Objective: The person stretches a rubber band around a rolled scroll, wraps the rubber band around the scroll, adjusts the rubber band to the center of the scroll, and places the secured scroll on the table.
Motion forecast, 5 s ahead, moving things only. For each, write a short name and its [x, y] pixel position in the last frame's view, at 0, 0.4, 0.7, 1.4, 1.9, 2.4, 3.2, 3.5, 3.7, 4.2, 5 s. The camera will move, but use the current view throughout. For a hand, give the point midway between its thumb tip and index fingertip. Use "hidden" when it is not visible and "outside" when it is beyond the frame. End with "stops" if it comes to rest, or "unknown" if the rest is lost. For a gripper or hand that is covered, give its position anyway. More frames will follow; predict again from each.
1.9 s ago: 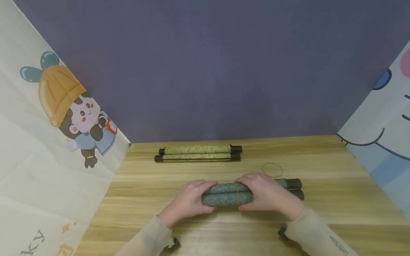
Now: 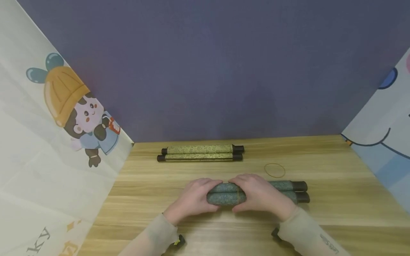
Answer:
blue-green patterned scroll: [247, 194] [245, 193] [245, 192] [240, 194] [234, 193] [225, 191] [221, 187] stops
thin yellow rubber band: [238, 194] [237, 193] [237, 192] [233, 194] [227, 193] [219, 191] [215, 188] stops
left hand: [223, 196] [222, 196] [221, 196] [218, 197] [212, 195] [204, 193] [200, 189] stops
right hand: [233, 198] [235, 198] [236, 197] [234, 197] [244, 196] [254, 192] [252, 188] [258, 182] [268, 171] [282, 165] [285, 168]

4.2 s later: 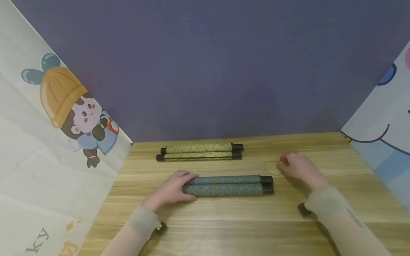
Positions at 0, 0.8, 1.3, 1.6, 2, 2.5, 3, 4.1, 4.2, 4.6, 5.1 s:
thin yellow rubber band: [274, 168] [273, 168] [266, 160] [248, 164] [236, 169] [236, 169] [233, 164] [239, 169] [239, 169] [241, 170] [239, 165]
left hand: [199, 188] [198, 188] [200, 167] [216, 164] [237, 172] [230, 174] [223, 168] [234, 179] [235, 180] [238, 183] [236, 177]
right hand: [281, 163] [284, 166] [270, 155] [255, 157] [243, 164] [246, 164] [249, 163] [248, 156] [247, 156] [243, 161] [237, 169]

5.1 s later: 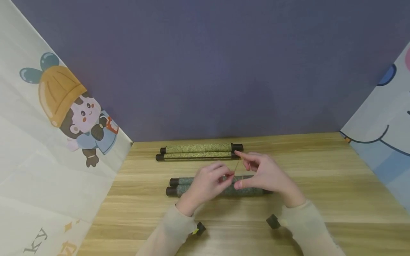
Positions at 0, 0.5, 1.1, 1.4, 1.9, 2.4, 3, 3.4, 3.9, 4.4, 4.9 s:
thin yellow rubber band: [238, 166] [241, 165] [244, 169] [246, 167] [250, 167] [251, 167] stops
left hand: [235, 178] [238, 176] [230, 173] [225, 170] [196, 154] [180, 149] [183, 152] [185, 152] stops
right hand: [236, 169] [233, 165] [236, 169] [239, 170] [242, 168] [243, 168] [245, 170] stops

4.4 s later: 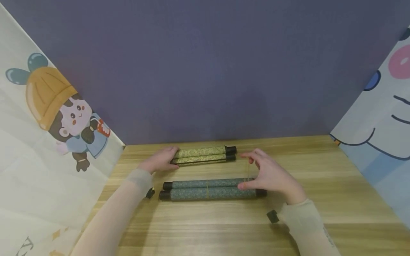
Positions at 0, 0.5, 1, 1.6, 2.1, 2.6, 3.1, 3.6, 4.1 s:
yellow-gold patterned scroll: [193, 156] [192, 155] [190, 156] [192, 158] [192, 169] [196, 176] [200, 182] [203, 181] [208, 179]
thin yellow rubber band: [247, 171] [247, 171] [248, 171] [254, 167] [256, 169] [254, 173] [257, 175] [258, 173] [261, 170]
left hand: [180, 159] [179, 157] [180, 159] [176, 163] [176, 175] [179, 184] [183, 190] [185, 189] [190, 186]
right hand: [241, 172] [242, 172] [242, 172] [247, 166] [248, 167] [248, 172] [249, 174] [249, 173] [251, 170]

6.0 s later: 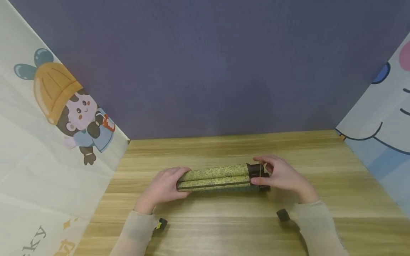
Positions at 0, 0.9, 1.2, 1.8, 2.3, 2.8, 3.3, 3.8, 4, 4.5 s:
yellow-gold patterned scroll: [211, 178] [211, 182] [211, 182] [211, 189] [209, 185] [205, 175] [202, 173] stops
thin yellow rubber band: [261, 171] [259, 180] [259, 180] [260, 188] [259, 181] [250, 167] [250, 162] stops
left hand: [191, 183] [193, 185] [193, 186] [192, 190] [191, 187] [189, 182] [187, 180] [186, 178] stops
right hand: [255, 170] [254, 167] [254, 165] [250, 166] [251, 160] [251, 154] [252, 162] [248, 166] [244, 165] [244, 164]

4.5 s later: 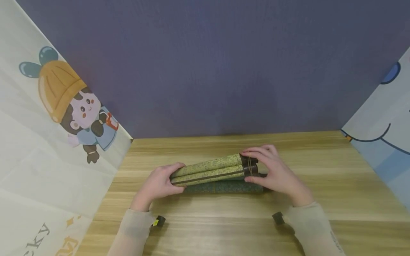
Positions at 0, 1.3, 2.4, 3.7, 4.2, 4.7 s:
yellow-gold patterned scroll: [203, 172] [204, 174] [205, 175] [207, 175] [211, 179] [213, 182]
thin yellow rubber band: [250, 167] [250, 169] [252, 174] [255, 174] [260, 178] [261, 181]
left hand: [187, 179] [185, 179] [184, 180] [188, 179] [192, 181] [194, 183]
right hand: [246, 169] [248, 170] [254, 176] [254, 169] stops

